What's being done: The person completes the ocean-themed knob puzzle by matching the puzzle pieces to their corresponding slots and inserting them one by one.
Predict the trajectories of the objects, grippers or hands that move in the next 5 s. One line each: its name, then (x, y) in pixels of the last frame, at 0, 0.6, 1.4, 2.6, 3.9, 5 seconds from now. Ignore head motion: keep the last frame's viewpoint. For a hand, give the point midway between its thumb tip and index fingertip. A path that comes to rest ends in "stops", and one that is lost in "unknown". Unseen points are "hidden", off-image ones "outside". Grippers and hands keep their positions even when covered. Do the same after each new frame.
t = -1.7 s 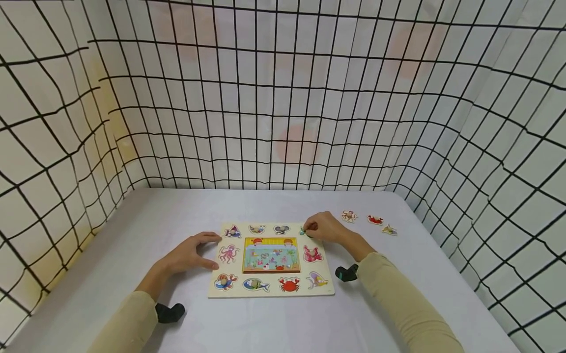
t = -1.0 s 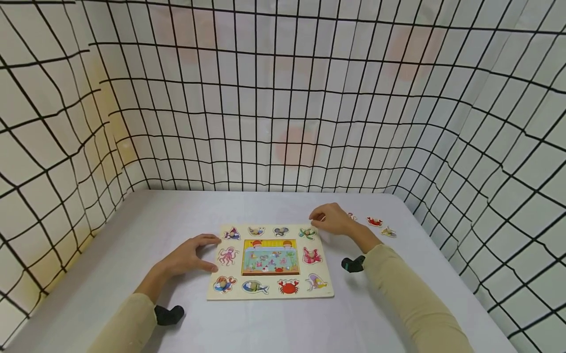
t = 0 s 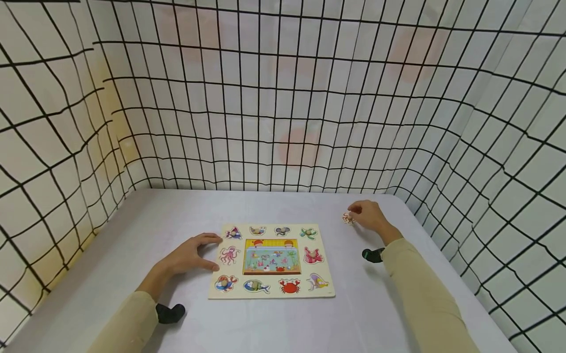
pink octopus puzzle piece: (348, 218) (348, 218) (347, 217) (338, 211) (313, 210) (285, 217)
right hand: (352, 211) (351, 216) (351, 214) (341, 209) (316, 208) (288, 216)

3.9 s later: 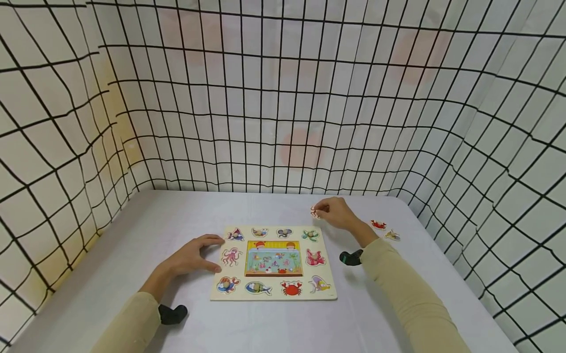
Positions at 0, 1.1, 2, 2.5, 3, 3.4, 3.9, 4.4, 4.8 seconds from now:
pink octopus puzzle piece: (315, 212) (287, 219) (266, 228) (254, 236) (241, 245) (233, 252) (230, 258) stops
right hand: (318, 210) (290, 218) (270, 227) (258, 233) (243, 244) (237, 250) (233, 255) stops

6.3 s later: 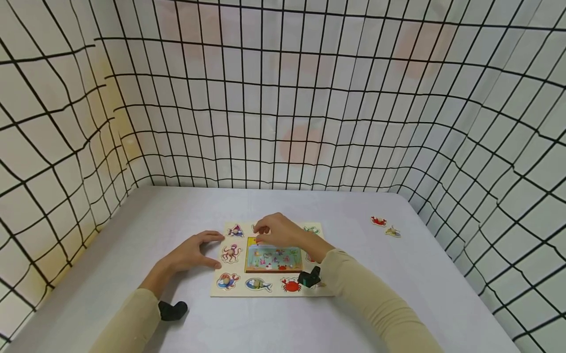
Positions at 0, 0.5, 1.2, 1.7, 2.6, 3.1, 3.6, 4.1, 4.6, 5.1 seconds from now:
red crab puzzle piece: (378, 222) (378, 222) (378, 222) (378, 222) (378, 222) (376, 219) (375, 219) (370, 218) (363, 217) (353, 220)
right hand: (259, 236) (275, 231) (311, 221) (329, 216) (374, 214) (380, 217) (380, 218) (375, 217) (368, 217) (358, 219)

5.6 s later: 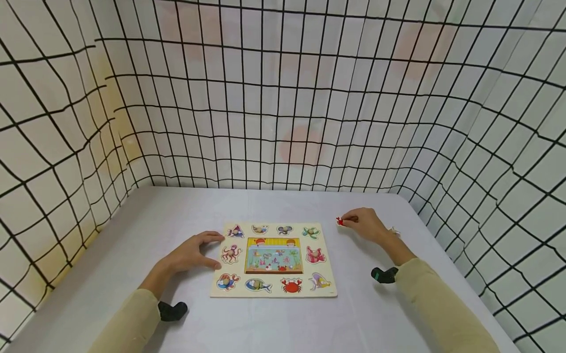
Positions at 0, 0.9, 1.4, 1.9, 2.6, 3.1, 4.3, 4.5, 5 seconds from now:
red crab puzzle piece: (341, 222) (315, 231) (307, 238) (299, 248) (289, 271) (290, 285) stops
right hand: (346, 221) (320, 230) (311, 239) (304, 248) (294, 271) (293, 285) (309, 264) (322, 249) (348, 232)

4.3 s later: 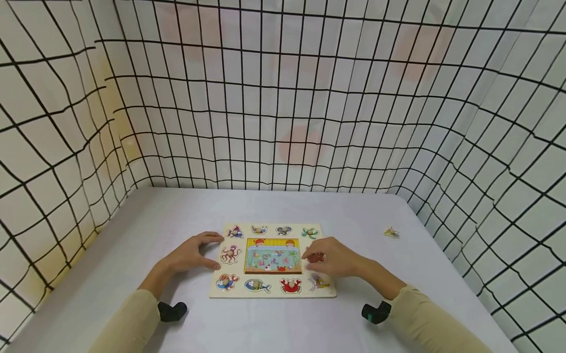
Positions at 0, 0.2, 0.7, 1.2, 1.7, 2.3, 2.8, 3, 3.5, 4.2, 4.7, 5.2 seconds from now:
yellow and purple sea creature puzzle piece: (391, 232) (391, 232) (391, 232) (391, 232) (391, 232) (390, 233) (384, 230) (380, 229) (367, 229) (344, 235) (332, 246) (325, 257)
right hand: (308, 264) (321, 250) (347, 233) (376, 223) (392, 229) (392, 230) (388, 227) (386, 225) (371, 226) (348, 233) (334, 245) (328, 258)

